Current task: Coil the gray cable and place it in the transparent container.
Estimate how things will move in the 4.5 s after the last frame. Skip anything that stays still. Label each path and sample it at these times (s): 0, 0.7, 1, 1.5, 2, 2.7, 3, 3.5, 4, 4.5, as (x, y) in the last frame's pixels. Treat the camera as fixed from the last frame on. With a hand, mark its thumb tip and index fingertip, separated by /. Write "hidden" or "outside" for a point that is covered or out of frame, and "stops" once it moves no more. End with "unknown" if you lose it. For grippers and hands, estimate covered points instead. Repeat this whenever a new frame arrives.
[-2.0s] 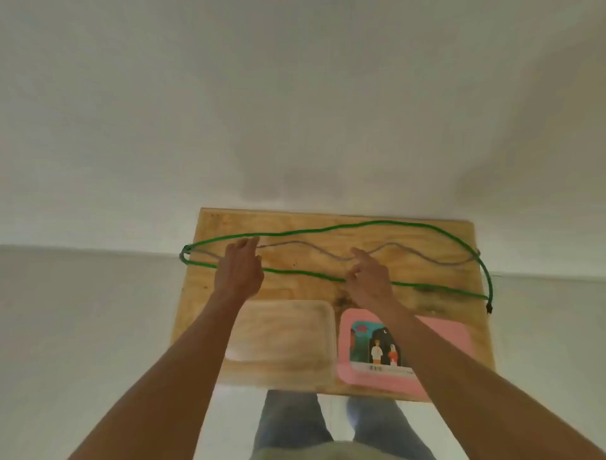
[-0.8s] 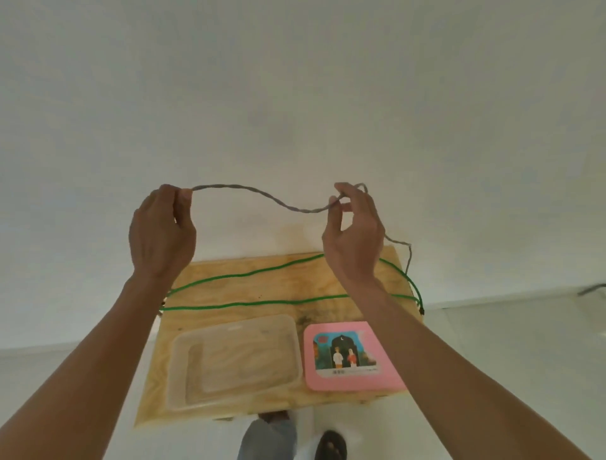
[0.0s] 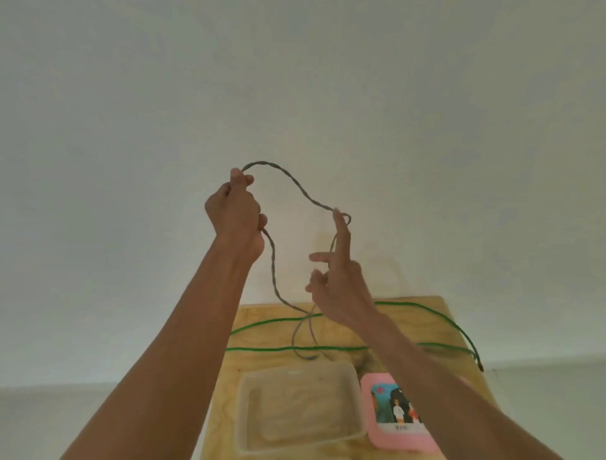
gray cable: (284, 172) (301, 128) (308, 146) (302, 143) (299, 170) (323, 196) (331, 196) (355, 184) (351, 172) (339, 183)
left hand: (236, 171)/(256, 181) (317, 253)/(310, 275) (301, 238)/(305, 267) (315, 203)/(326, 212) (331, 179)/(352, 203) (324, 136)/(342, 140) (339, 148)/(346, 145) (357, 149)/(373, 192) (361, 128)/(374, 137) (347, 145)/(350, 164)
right hand: (318, 272)/(336, 209) (348, 179)/(339, 182) (366, 197)/(374, 216) (339, 192)/(343, 166) (315, 192)/(307, 191) (326, 205)/(325, 223) (340, 203)/(334, 211) (356, 160)/(365, 158) (349, 198)/(347, 223) (345, 201)/(353, 220)

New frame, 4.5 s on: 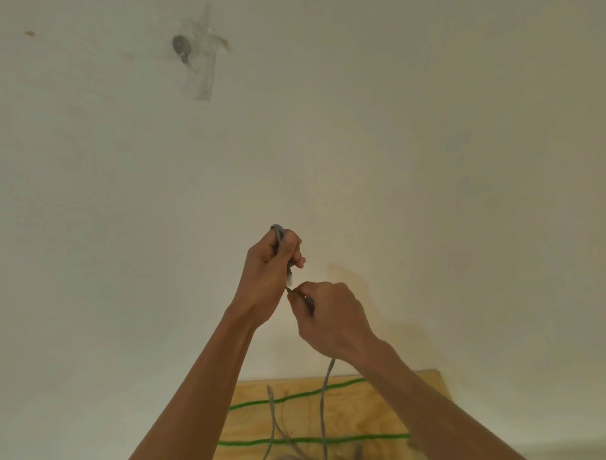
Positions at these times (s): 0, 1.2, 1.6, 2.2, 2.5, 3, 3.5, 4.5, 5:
gray cable: (288, 270) (304, 240) (292, 247) (296, 254) (280, 251) (315, 284) (303, 238) (311, 269) (292, 271)
left hand: (292, 233)/(298, 252) (306, 206)/(319, 213) (296, 241)/(303, 254) (300, 227)/(313, 234) (283, 227)/(291, 236) (318, 248)/(339, 273) (305, 214)/(314, 221) (305, 242)/(330, 243) (300, 269)/(312, 292)
right hand: (292, 291)/(301, 312) (318, 275)/(309, 300) (310, 268)/(316, 281) (304, 288)/(292, 297) (293, 292)/(294, 304) (315, 243)/(315, 241) (309, 278)/(299, 279) (309, 292)/(309, 313) (309, 307)/(308, 318)

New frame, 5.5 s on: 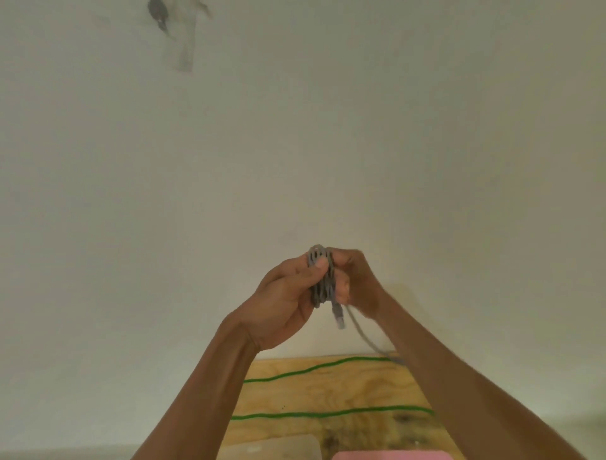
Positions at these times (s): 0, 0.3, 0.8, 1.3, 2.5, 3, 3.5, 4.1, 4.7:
gray cable: (321, 278) (289, 236) (319, 282) (296, 266) (305, 273) (297, 285) (296, 290) (276, 301) (288, 314)
left hand: (323, 258)/(347, 267) (297, 233)/(310, 237) (317, 247)/(342, 283) (281, 225)/(291, 275) (276, 231)/(282, 272) (272, 241)/(277, 283) (271, 245)/(280, 278) (257, 255)/(255, 299) (270, 267)/(264, 315)
right hand: (318, 263)/(312, 272) (292, 299)/(283, 304) (316, 232)/(314, 235) (306, 241)/(291, 268) (304, 233)/(297, 241) (294, 258)/(293, 260) (294, 267)/(275, 270) (250, 310)/(247, 297) (277, 266)/(282, 258)

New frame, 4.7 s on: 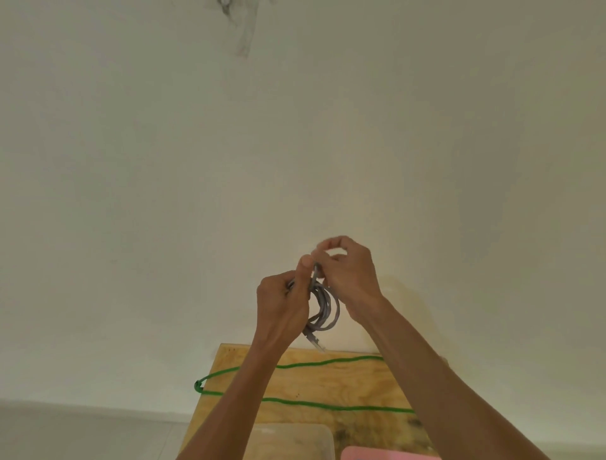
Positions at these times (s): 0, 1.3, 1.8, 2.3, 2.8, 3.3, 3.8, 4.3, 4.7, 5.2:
gray cable: (320, 304) (309, 290) (305, 290) (294, 310) (283, 337) (238, 393) (235, 459) outside outside outside
left hand: (308, 255)/(296, 301) (292, 247)/(292, 288) (283, 255)/(286, 294) (281, 264)/(286, 305) (273, 287)/(271, 324) (246, 340)/(229, 377) (214, 408)/(223, 417) (214, 436)/(218, 419) (210, 444)/(217, 424) (206, 439)/(217, 423)
right hand: (312, 256)/(317, 248) (302, 300)/(300, 273) (301, 298)/(302, 265) (293, 325)/(300, 311) (300, 315)/(295, 313) (251, 371)/(251, 363) (248, 455)/(249, 441) outside/(247, 458) outside/(236, 456) outside/(240, 453)

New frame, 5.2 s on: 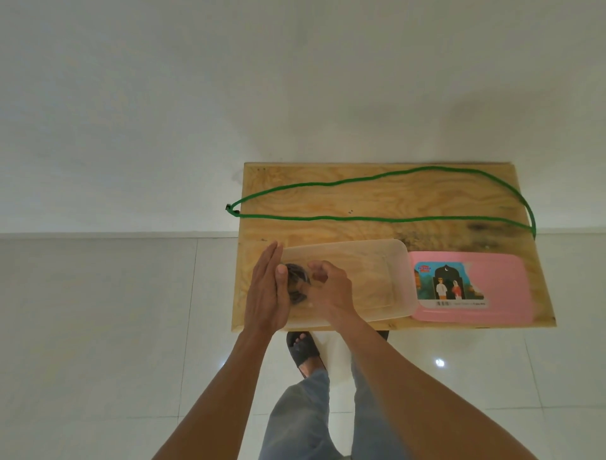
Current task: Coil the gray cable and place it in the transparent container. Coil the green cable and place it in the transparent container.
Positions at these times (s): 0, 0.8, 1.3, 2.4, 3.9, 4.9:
green cable: (388, 174) (388, 174) (361, 206) (313, 69) (352, 121) (379, 55)
left hand: (280, 263)/(278, 244) (301, 209)/(295, 195) (317, 188)/(314, 173) (251, 62)/(255, 67) outside outside
right hand: (296, 283)/(306, 266) (368, 213)/(364, 208) (415, 179)/(414, 164) (405, 79)/(409, 67) outside outside

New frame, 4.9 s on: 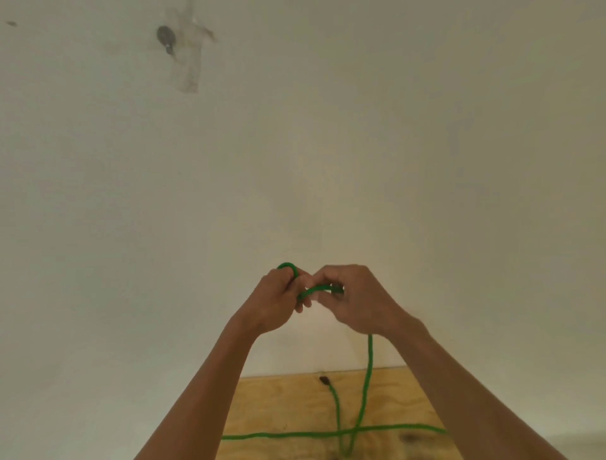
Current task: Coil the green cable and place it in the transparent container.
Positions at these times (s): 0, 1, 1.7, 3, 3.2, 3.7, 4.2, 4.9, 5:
green cable: (312, 289) (294, 261) (330, 283) (345, 304) (325, 269) (295, 285) (313, 305) (310, 291) (302, 287)
left hand: (300, 277)/(306, 293) (300, 229)/(311, 244) (340, 251)/(352, 275) (352, 269)/(361, 304) (327, 230)/(341, 254) (308, 253)/(321, 268) (316, 258)/(331, 310) (283, 246)/(307, 283) (270, 247)/(294, 279)
right hand: (311, 292)/(305, 286) (307, 303)/(302, 297) (325, 261)/(321, 269) (339, 267)/(335, 269) (318, 296)/(323, 308) (319, 312)/(305, 307) (317, 286)/(322, 285) (312, 265)/(312, 272) (312, 276)/(299, 270)

